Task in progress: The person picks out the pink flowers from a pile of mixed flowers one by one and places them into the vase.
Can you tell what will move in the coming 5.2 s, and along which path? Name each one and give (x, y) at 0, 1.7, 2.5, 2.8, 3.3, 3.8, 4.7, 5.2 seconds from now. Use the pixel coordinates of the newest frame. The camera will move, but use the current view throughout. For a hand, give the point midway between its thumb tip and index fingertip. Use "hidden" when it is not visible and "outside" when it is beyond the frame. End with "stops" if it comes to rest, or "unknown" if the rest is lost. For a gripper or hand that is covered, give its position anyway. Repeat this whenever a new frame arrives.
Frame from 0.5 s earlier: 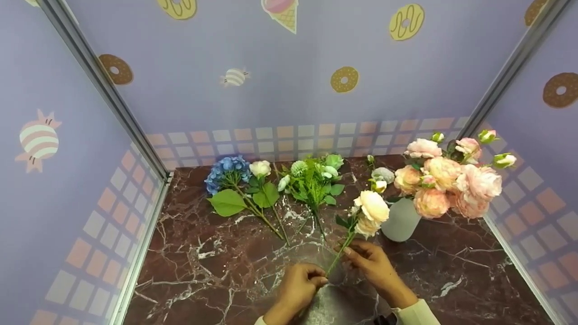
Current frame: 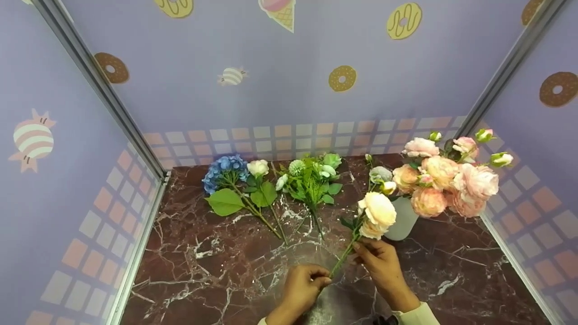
peach-pink rose stem with bud: (375, 216) (542, 193) (518, 194) (504, 190) (478, 181) (479, 184) (463, 174) (434, 175)
left hand: (330, 275) (321, 268) (319, 266) (320, 266) (321, 268) (321, 268) (325, 271) (325, 272)
right hand: (348, 239) (551, 181) (475, 189) (465, 188) (458, 187) (452, 191) (445, 182) (436, 185)

